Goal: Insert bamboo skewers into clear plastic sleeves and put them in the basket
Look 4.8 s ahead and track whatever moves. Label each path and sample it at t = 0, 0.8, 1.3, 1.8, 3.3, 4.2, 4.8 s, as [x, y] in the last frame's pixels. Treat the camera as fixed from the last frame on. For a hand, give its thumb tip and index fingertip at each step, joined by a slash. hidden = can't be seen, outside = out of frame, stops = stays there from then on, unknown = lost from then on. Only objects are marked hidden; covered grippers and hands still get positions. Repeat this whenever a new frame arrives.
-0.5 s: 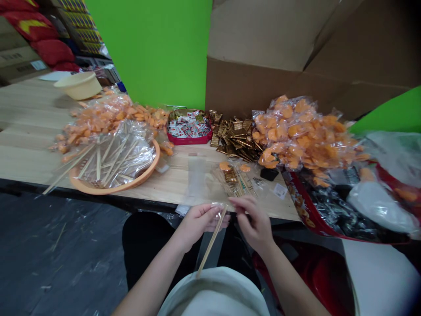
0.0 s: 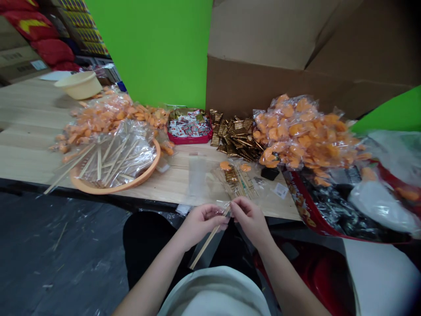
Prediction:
bamboo skewers in clear sleeve: [210, 238] [208, 240] [215, 243] [213, 243] [125, 148] hidden hidden
pair of bamboo skewers: hidden hidden hidden hidden [246, 188] [244, 193] [244, 197]
left hand: [225, 212]/[227, 212] [226, 221]/[228, 212] [226, 214]/[229, 213] [219, 208]/[230, 212] [129, 157]/[128, 155] [199, 200]/[199, 194] [224, 210]/[227, 208]
right hand: [230, 203]/[228, 208] [237, 203]/[231, 204] [231, 205]/[225, 197] [235, 214]/[224, 202] [250, 197]/[247, 196] unknown

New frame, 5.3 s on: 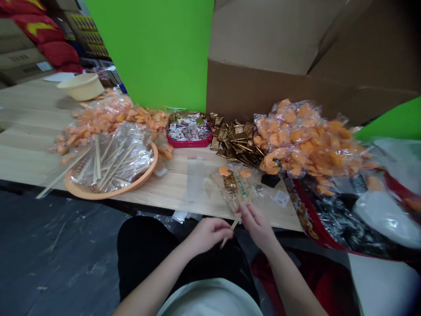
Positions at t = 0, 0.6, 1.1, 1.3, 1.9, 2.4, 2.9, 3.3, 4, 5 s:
pair of bamboo skewers: [232, 228] [235, 212] [242, 195] [245, 189] [277, 188] [257, 186] [242, 185] [225, 201] [201, 250] hidden
clear plastic sleeve: hidden [213, 199] [206, 217] [199, 220] [204, 235] [202, 238] [204, 238] [203, 246] [204, 251] [211, 226]
left hand: [227, 227]/[230, 227] [213, 195]/[213, 197] [207, 214]/[205, 200] [206, 217]/[201, 211] [216, 222]/[209, 216] [201, 212]/[203, 207] [215, 223]/[214, 217] [218, 230]/[220, 224] [210, 218]/[213, 212] [210, 220]/[221, 222]
right hand: [242, 205]/[237, 210] [229, 192]/[223, 197] [217, 203]/[210, 201] [238, 189]/[227, 189] [269, 182]/[253, 194] [220, 197]/[222, 204] [229, 186]/[224, 200] [237, 182]/[235, 168] [214, 210]/[217, 219] [217, 212]/[212, 214]

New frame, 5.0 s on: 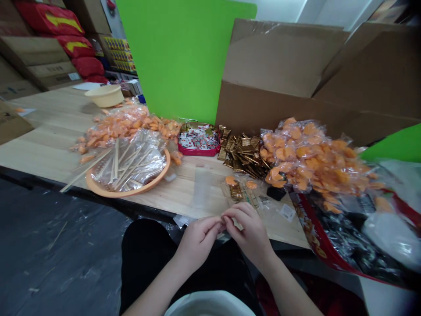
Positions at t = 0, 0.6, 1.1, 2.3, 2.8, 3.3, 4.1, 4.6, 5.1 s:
pair of bamboo skewers: hidden [216, 251] [222, 257] [215, 262] [220, 245] [128, 147] hidden hidden hidden
clear plastic sleeve: [222, 230] [217, 251] [224, 257] [217, 262] [220, 245] [128, 147] hidden hidden hidden
pair of bamboo skewers: hidden hidden hidden hidden hidden [247, 199] [255, 209] [225, 236] [234, 224]
left hand: [221, 225]/[232, 227] [208, 211]/[216, 210] [223, 223]/[225, 218] [226, 233]/[222, 222] [227, 255]/[228, 249] [136, 159]/[136, 149] [202, 215]/[203, 207] [233, 225]/[236, 223] [208, 202]/[209, 193]
right hand: [228, 217]/[223, 219] [261, 255]/[260, 257] [229, 220]/[231, 220] [230, 213]/[224, 218] [232, 212]/[224, 216] [249, 207]/[250, 210] [255, 211]/[252, 217] [233, 254]/[234, 271] [230, 219]/[224, 226]

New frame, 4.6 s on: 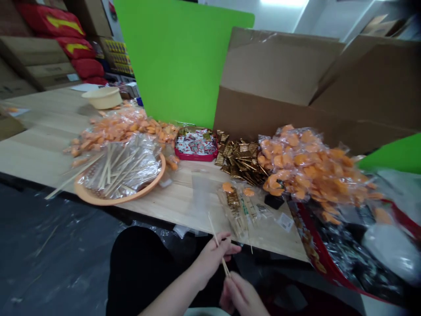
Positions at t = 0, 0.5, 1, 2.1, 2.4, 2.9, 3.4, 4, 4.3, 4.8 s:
pair of bamboo skewers: [220, 248] [230, 236] [215, 219] [243, 208] [226, 216] [188, 260] [202, 268] [211, 255] [214, 249] [221, 271]
clear plastic sleeve: hidden [200, 195] [201, 218] [201, 267] [198, 271] [187, 263] [202, 269] [214, 247] [214, 248] [217, 270]
left hand: [228, 237]/[232, 234] [203, 211]/[204, 201] [200, 235]/[206, 227] [217, 245]/[219, 229] [218, 250]/[222, 239] [214, 239]/[214, 219] [210, 230]/[214, 225] [212, 238]/[220, 240] [214, 235]/[219, 237] [212, 223]/[214, 224]
right hand: [228, 270]/[229, 289] [226, 230]/[219, 237] [205, 210]/[206, 217] [237, 203]/[228, 218] [239, 200]/[233, 185] [223, 223]/[217, 223] [224, 232]/[223, 226] [222, 236]/[215, 234] [246, 223]/[243, 223] [252, 254]/[247, 244]

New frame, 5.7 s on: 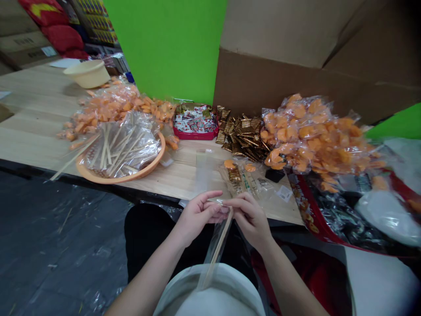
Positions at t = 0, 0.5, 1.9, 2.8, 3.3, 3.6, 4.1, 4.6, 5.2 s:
pair of bamboo skewers: [218, 247] [215, 234] hidden hidden hidden hidden hidden hidden hidden
clear plastic sleeve: [216, 247] [212, 236] hidden hidden hidden hidden hidden hidden hidden
pair of bamboo skewers: hidden hidden hidden [208, 210] [226, 191] [223, 174] [251, 180] [258, 173] [240, 183]
clear plastic sleeve: hidden hidden hidden [203, 169] [203, 169] [207, 169] [205, 201] [211, 213] [215, 217]
left hand: [223, 205]/[222, 194] [226, 218]/[222, 196] [219, 206]/[220, 201] [211, 203]/[210, 180] [202, 174]/[204, 168] [202, 181]/[208, 177] [211, 197]/[209, 186] [219, 208]/[216, 199] [224, 215]/[222, 202]
right hand: [235, 209]/[224, 204] [231, 199]/[226, 204] unknown

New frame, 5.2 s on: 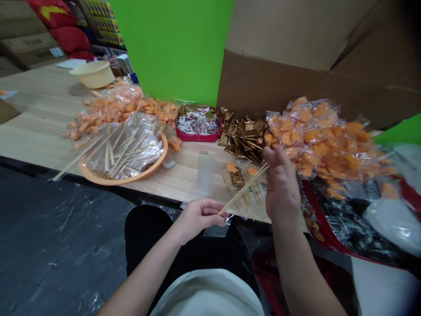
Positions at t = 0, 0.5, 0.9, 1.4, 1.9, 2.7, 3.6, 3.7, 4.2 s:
pair of bamboo skewers: [243, 190] [208, 229] [212, 230] [217, 231] [223, 233] [223, 257] [221, 246] [217, 242] [216, 255]
clear plastic sleeve: [218, 225] [209, 234] [217, 219] [224, 219] [222, 233] [225, 259] [223, 249] [219, 245] [218, 257]
left hand: [226, 222]/[225, 208] [223, 217]/[222, 200] [221, 207]/[226, 204] [225, 210]/[233, 212] [213, 197]/[218, 196] [224, 209]/[223, 207] [227, 209]/[221, 207] [227, 209]/[219, 206] [224, 209]/[227, 212]
right hand: [269, 174]/[267, 156] [226, 200]/[227, 206] [229, 208]/[225, 200] [238, 204]/[234, 202] unknown

